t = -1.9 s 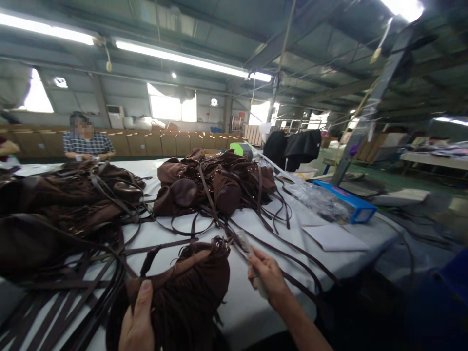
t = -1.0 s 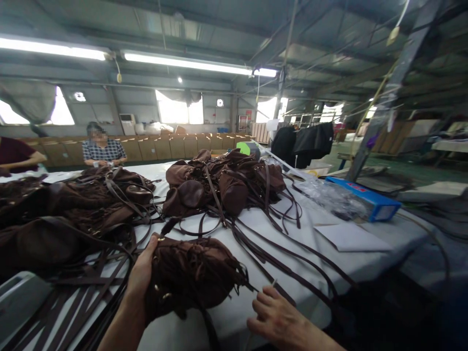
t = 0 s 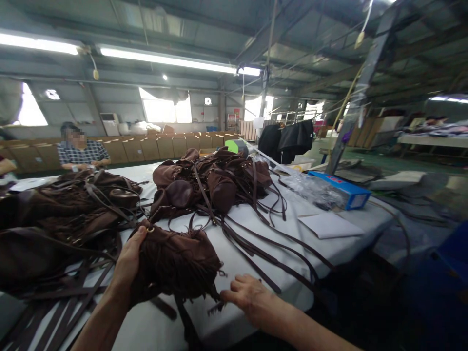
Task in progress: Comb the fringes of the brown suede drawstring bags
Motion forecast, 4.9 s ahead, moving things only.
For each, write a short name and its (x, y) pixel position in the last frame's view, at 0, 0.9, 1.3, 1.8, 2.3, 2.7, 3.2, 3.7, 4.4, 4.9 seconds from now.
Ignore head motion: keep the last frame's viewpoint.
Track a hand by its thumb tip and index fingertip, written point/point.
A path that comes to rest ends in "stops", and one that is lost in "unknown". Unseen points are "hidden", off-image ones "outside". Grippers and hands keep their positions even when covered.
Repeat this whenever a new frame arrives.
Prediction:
brown suede fringed drawstring bag: (178, 263) (175, 300) (169, 298) (180, 309) (177, 317) (168, 311) (180, 308) (182, 302) (173, 302) (174, 292)
small pale comb: (244, 278) (224, 301) (250, 309) (278, 318) (287, 338) (268, 333) (229, 261) (211, 251) (187, 236) hidden
left hand: (151, 228)/(158, 233) (221, 311)/(227, 321) (214, 279)/(218, 292) (218, 267)/(228, 249) (210, 266)/(204, 267) (195, 253)/(188, 256) (188, 255)/(185, 259) (175, 259)/(169, 269) (171, 247)/(168, 255) (147, 247)/(143, 258)
right hand: (241, 302)/(224, 302) (231, 291)/(222, 293) (269, 333)/outside (279, 326)/(278, 345) (279, 324)/outside (269, 318)/(258, 340) (227, 272)/(232, 250) (224, 270)/(216, 246) (191, 249)/(192, 226) (234, 251)/(230, 239)

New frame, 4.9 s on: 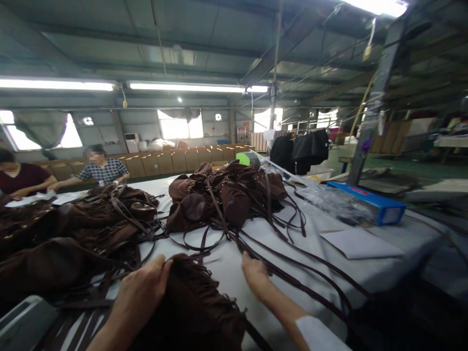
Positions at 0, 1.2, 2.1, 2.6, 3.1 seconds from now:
brown suede fringed drawstring bag: (192, 312) (163, 290) (189, 314) (188, 311) (196, 318)
left hand: (166, 262)/(162, 273) (126, 243)/(116, 254) (171, 264)/(167, 272) (224, 268)/(227, 259) (212, 266)/(216, 268)
right hand: (251, 270)/(246, 257) (267, 266)/(256, 246) (228, 258)/(215, 238) (236, 253)/(226, 236) (269, 252)/(263, 238)

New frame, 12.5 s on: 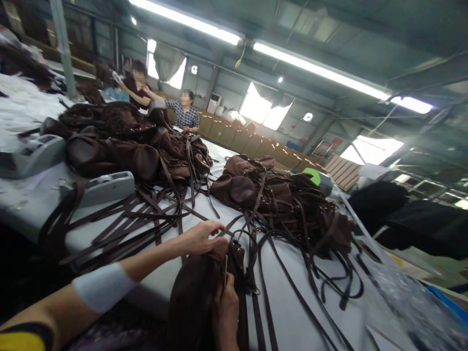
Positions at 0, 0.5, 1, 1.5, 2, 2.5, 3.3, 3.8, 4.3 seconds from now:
brown suede fringed drawstring bag: (199, 297) (203, 287) (204, 281) (193, 295) (196, 277) (209, 294) (201, 299) (206, 302) (210, 301)
small pale comb: (225, 270) (232, 269) (238, 269) (240, 263) (243, 254) (293, 300) (228, 267) (236, 283) (267, 296)
left hand: (227, 241)/(226, 233) (209, 231)/(203, 226) (207, 222)/(208, 224) (244, 254)/(249, 257) (232, 279)/(237, 252) (206, 249)/(207, 258) (223, 292)/(223, 242) (200, 300)/(226, 269) (198, 262)/(209, 256)
right hand: (222, 276)/(219, 276) (215, 283)/(216, 267) (237, 273)/(232, 269) (224, 261)/(226, 260) (247, 277)/(226, 272) (274, 296)/(269, 271) (228, 275)/(212, 284) (237, 289)/(226, 292) (272, 300)/(260, 291)

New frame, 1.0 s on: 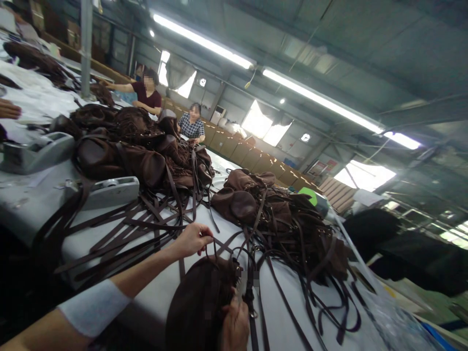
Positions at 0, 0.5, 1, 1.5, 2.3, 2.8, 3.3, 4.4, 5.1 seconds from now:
brown suede fringed drawstring bag: (203, 302) (198, 320) (202, 301) (209, 318) (204, 325) (210, 330) (211, 327) (200, 333) (204, 333)
small pale comb: (238, 291) (243, 286) (251, 279) (300, 334) (233, 290) (242, 310) (273, 328) (231, 316) (233, 309)
left hand: (211, 239)/(213, 241) (253, 280)/(257, 284) (240, 306)/(243, 275) (209, 267)/(209, 277) (228, 319)/(228, 262) (202, 326)/(232, 294) (201, 282)/(212, 276) (186, 294)/(206, 274) (226, 273)/(223, 247)
right hand: (238, 296)/(231, 290) (232, 285)/(229, 283) (254, 305)/(232, 297) (282, 330)/(273, 299) (234, 300)/(216, 308) (242, 317)/(231, 319) (281, 333)/(265, 321) (233, 322)/(226, 315) (236, 316)/(232, 308)

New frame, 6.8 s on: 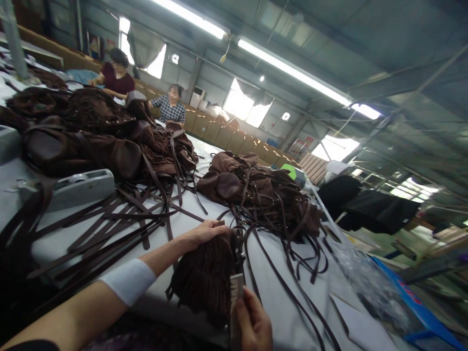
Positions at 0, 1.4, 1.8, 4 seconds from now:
brown suede fringed drawstring bag: (206, 273) (215, 283) (215, 262) (201, 266)
small pale comb: (236, 297) hidden (277, 335) hidden
left hand: (230, 227)/(229, 234) (216, 221)/(213, 230) (221, 216)/(211, 221) (201, 229)/(193, 234)

